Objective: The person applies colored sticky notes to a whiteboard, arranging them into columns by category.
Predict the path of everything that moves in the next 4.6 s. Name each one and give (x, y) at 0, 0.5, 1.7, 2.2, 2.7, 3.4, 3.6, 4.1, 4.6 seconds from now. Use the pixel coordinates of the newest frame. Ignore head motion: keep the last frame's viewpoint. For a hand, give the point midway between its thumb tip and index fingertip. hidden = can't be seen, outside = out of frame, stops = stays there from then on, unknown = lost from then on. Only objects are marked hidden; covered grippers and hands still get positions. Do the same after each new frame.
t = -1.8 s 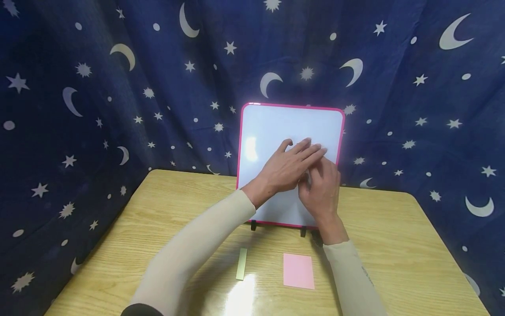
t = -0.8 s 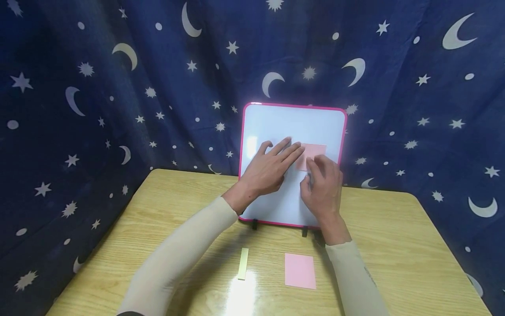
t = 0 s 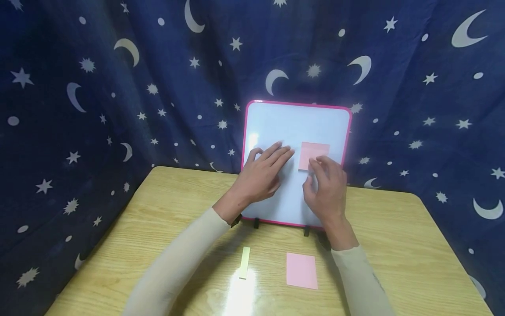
left hand: (286, 162) (273, 172) (281, 216) (289, 232) (293, 245) (294, 259) (293, 266) (292, 273) (293, 276)
right hand: (313, 168) (313, 173) (307, 201) (305, 214) (305, 229) (305, 246) (303, 252) (304, 266) (301, 273)

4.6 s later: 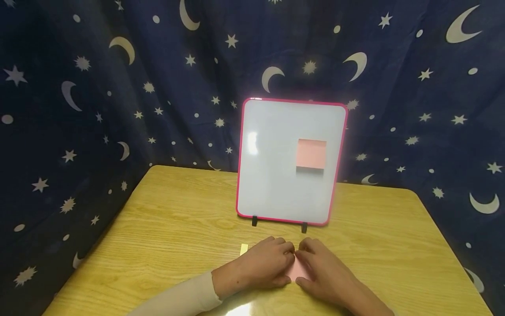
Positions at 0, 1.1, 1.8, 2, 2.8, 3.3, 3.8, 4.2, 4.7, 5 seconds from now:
pink square sticky note: (297, 269) (299, 268) (298, 265) (296, 264) (301, 262) (294, 257) stops
left hand: (290, 272) (290, 273) (288, 271) (287, 269) (295, 272) (293, 289) stops
right hand: (298, 270) (297, 274) (300, 272) (303, 272) (305, 267) (306, 264) (303, 264) stops

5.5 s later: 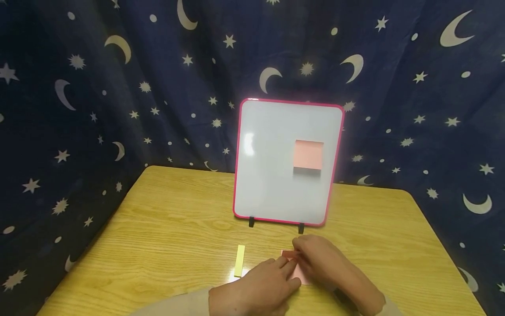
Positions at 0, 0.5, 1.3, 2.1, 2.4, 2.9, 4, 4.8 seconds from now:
pink square sticky note: (291, 254) (291, 250) (292, 247) (293, 233) (292, 226) (295, 218) (298, 207) (298, 198)
right hand: (300, 258) (303, 254) (305, 248) (305, 238) (306, 232) (310, 225) (310, 210) (310, 203)

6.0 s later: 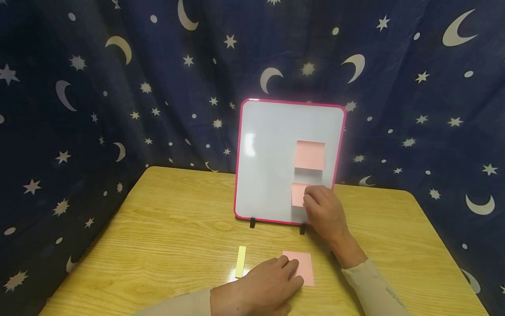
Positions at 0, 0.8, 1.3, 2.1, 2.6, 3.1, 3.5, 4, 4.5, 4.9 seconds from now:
left hand: (291, 296) (265, 208) (230, 178) (238, 184) (237, 184) (238, 185) (238, 184) (239, 185) (237, 185) (240, 181)
right hand: (311, 200) (312, 200) (312, 200) (312, 200) (312, 201) (311, 203) (308, 204) (309, 209) (311, 214) (311, 215)

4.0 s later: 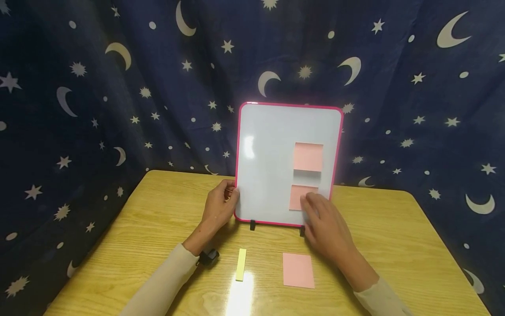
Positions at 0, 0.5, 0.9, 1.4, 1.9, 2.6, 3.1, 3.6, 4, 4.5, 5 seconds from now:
left hand: (238, 188) (237, 187) (239, 183) (261, 198) (276, 208) (289, 205) (294, 205) (301, 202) (310, 199) (313, 200) (305, 200)

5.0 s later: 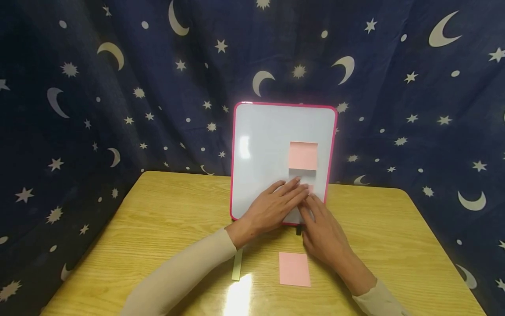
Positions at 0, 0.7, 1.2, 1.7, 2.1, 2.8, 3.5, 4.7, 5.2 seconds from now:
left hand: (300, 199) (286, 200) (281, 201) (282, 204) (279, 208) (261, 216) (246, 232) (233, 265) (235, 267)
right hand: (305, 217) (305, 217) (305, 217) (305, 217) (303, 218) (289, 225) (270, 235) (243, 258) (239, 268)

